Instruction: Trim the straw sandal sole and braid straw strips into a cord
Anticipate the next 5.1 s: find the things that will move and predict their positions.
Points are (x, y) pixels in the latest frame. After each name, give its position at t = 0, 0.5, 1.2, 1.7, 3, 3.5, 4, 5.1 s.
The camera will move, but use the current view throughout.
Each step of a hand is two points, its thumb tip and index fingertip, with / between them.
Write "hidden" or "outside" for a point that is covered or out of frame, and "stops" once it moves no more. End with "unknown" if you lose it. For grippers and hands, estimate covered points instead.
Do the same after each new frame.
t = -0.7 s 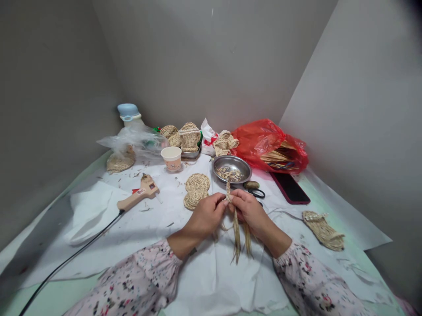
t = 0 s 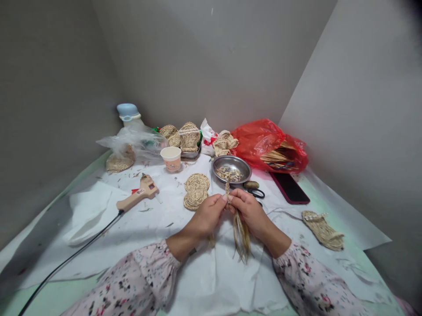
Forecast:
straw braid with loose strands: (229, 203) (225, 202) (221, 202) (221, 201) (231, 208) (224, 205) stops
left hand: (230, 197)/(228, 210) (227, 197)/(220, 209) (222, 196)/(219, 207) (224, 194)/(217, 208) (236, 205)/(231, 215) (229, 204)/(223, 208) (225, 203)/(222, 210) (223, 202)/(221, 213)
right hand: (228, 197)/(230, 204) (227, 199)/(224, 198) (227, 201)/(223, 203) (221, 216)/(216, 214) (234, 189)/(229, 200) (227, 196)/(227, 203) (225, 200)/(224, 205) (227, 201)/(224, 207)

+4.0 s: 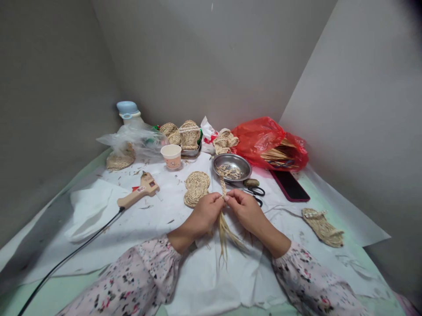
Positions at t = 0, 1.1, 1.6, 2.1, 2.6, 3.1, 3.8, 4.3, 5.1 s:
straw braid with loose strands: (224, 203) (224, 202) (225, 199) (227, 197) stops
left hand: (226, 201)/(222, 207) (224, 199)/(222, 211) (221, 197)/(221, 207) (225, 202)/(225, 214) (231, 212)/(230, 218) (236, 218)/(234, 225) (228, 195)/(228, 199) (230, 198)/(229, 206) (232, 196)/(227, 209)

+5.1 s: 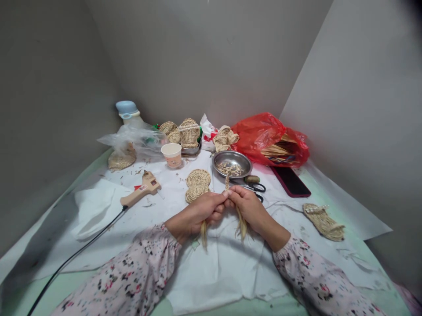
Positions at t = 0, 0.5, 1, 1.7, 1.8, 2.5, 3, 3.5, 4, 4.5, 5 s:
straw braid with loose strands: (228, 191) (226, 192) (224, 193) (221, 193) (221, 193) (229, 196) (233, 199) (234, 199) (237, 201) (231, 195) (226, 194)
left hand: (232, 192)/(228, 206) (228, 193)/(224, 203) (225, 192)/(222, 204) (224, 189)/(217, 201) (225, 188)/(217, 200) (233, 193)/(228, 205) (241, 201)/(233, 215) (238, 197)/(229, 211) (242, 203)/(230, 214) (237, 196)/(228, 208) (227, 198)/(225, 204)
right hand: (228, 193)/(227, 200) (229, 192)/(225, 198) (229, 190)/(230, 200) (224, 202)/(224, 208) (223, 204)/(222, 208) (234, 184)/(232, 191) (233, 187)/(237, 197) (233, 186)/(234, 193) (242, 177)/(237, 183) (241, 178)/(231, 183) (228, 190)/(225, 198)

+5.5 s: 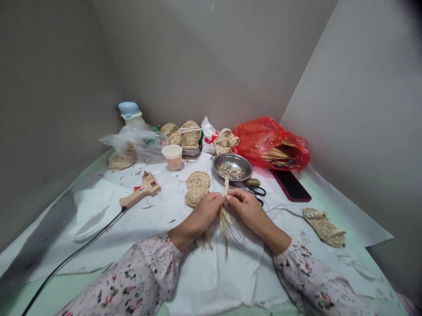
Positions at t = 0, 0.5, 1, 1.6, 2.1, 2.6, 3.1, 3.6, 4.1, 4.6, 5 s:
straw braid with loose strands: (225, 197) (227, 196) (228, 195) (231, 192) (233, 192) (235, 192) (235, 192) (235, 193) (231, 193) stops
left hand: (226, 199)/(222, 206) (225, 199)/(223, 208) (223, 196)/(223, 201) (228, 196)/(230, 201) (232, 202)/(239, 204) (234, 207)/(238, 211) (233, 211)/(237, 214) (233, 199)/(228, 214) (228, 199)/(228, 207) (229, 195)/(229, 206) (232, 194)/(226, 206)
right hand: (227, 198)/(225, 201) (228, 197)/(227, 202) (229, 195)/(230, 201) (233, 192)/(233, 199) (234, 190)/(233, 196) unknown

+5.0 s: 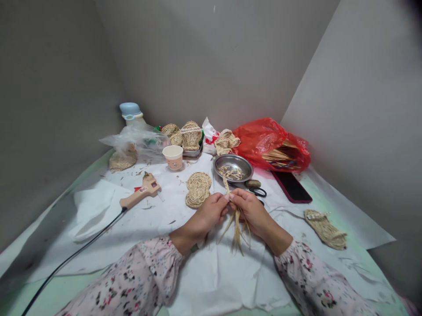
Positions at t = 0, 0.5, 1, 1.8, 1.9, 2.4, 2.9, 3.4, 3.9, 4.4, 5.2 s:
straw braid with loose strands: (229, 194) (228, 194) (228, 194) (225, 194) (225, 194) (222, 194) (221, 192) (220, 193) (221, 194) (226, 194) (226, 196)
left hand: (232, 195)/(227, 207) (233, 195)/(227, 208) (232, 193)/(223, 203) (228, 194)/(221, 206) (227, 194)/(221, 206) (226, 192)/(219, 203) (225, 191)/(216, 203) (224, 189)/(222, 201) (226, 189)/(225, 201) (233, 192)/(228, 205) (235, 193)/(233, 210)
right hand: (229, 196)/(230, 201) (228, 196)/(231, 201) (229, 195)/(226, 196) (231, 193)/(232, 201) (231, 194)/(231, 201) (227, 203)/(225, 206) (224, 209)/(222, 211) (221, 216)/(222, 219) (244, 186)/(237, 193) (229, 195)/(224, 198) (229, 195)/(221, 194)

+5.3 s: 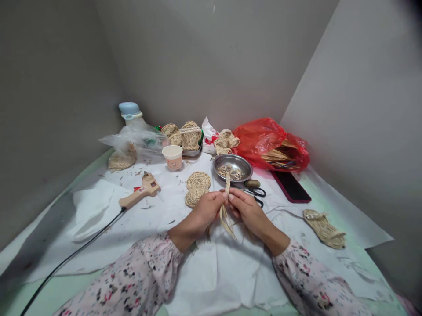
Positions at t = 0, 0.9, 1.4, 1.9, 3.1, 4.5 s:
left hand: (234, 193)/(232, 210) (225, 201)/(222, 208) (225, 202)/(222, 208) (225, 202)/(227, 211) (226, 199)/(223, 206) (226, 198)/(225, 205)
right hand: (229, 195)/(221, 193) (228, 199)/(222, 195) (227, 199)/(226, 201) (227, 198)/(225, 202) (226, 197)/(225, 206) (230, 197)/(228, 201)

